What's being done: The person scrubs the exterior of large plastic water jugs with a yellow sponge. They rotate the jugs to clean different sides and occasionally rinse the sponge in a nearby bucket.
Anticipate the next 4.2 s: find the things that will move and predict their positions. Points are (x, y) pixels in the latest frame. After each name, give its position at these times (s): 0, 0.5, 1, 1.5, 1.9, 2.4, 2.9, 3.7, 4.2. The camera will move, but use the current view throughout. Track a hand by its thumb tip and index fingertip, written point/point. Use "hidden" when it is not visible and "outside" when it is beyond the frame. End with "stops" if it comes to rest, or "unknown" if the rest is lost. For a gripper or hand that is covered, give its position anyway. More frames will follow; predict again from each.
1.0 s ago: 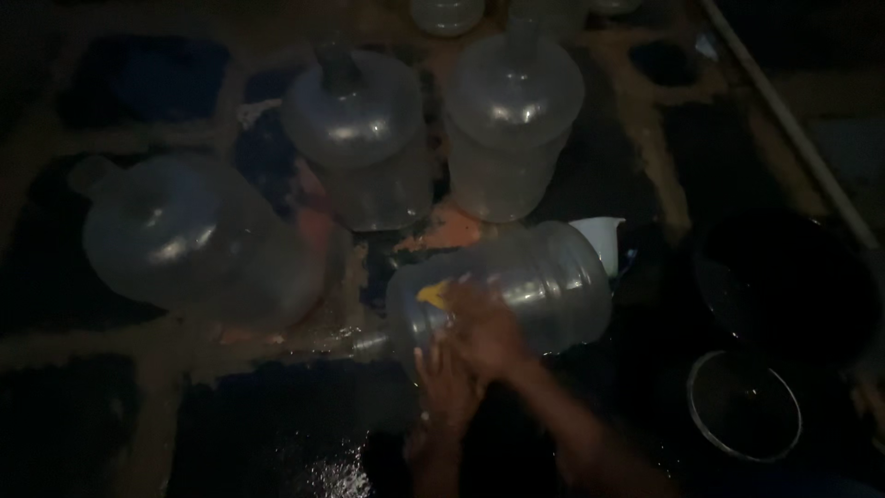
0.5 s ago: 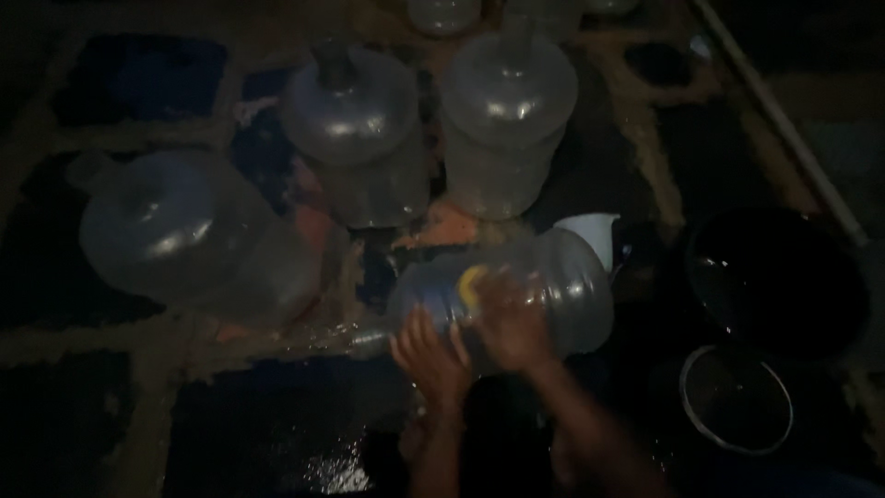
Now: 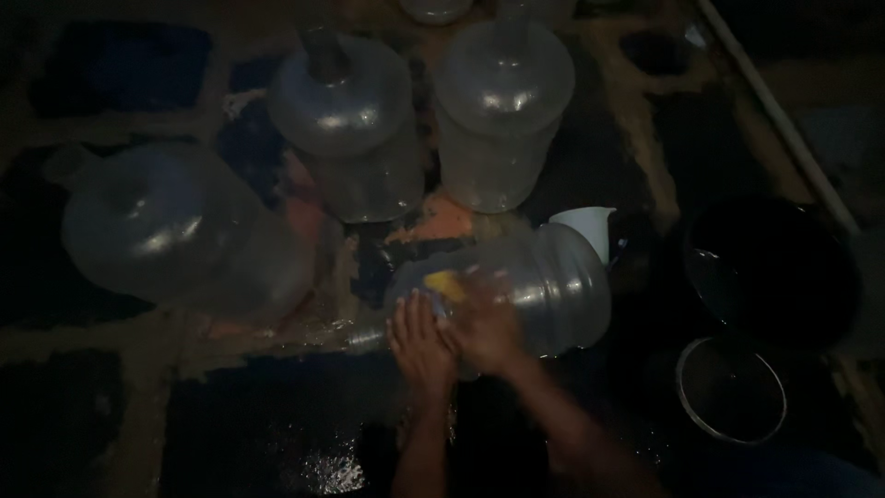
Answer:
large clear plastic water jug: (495, 297) (481, 291) (488, 300) (475, 285) (477, 296) (489, 291) (491, 273) (487, 300) (491, 285)
yellow sponge: (444, 285) (575, 234) (422, 300) (508, 202) (508, 202) (508, 202) (531, 186) (535, 326) (529, 361)
left hand: (445, 320)/(421, 296) (431, 350)/(401, 335) (437, 337)/(385, 331) (433, 350)/(384, 348) (460, 291)/(436, 270) (491, 295)/(465, 271) (501, 308)/(475, 287) (465, 333)/(433, 309) (462, 284)/(432, 256)
right hand: (446, 324)/(450, 295) (561, 262)/(586, 231) (435, 339)/(434, 302) (521, 272)/(536, 252) (584, 275)/(590, 266) (516, 232)/(517, 235) (531, 203)/(534, 214) (556, 273)/(563, 267) (531, 360)/(538, 353)

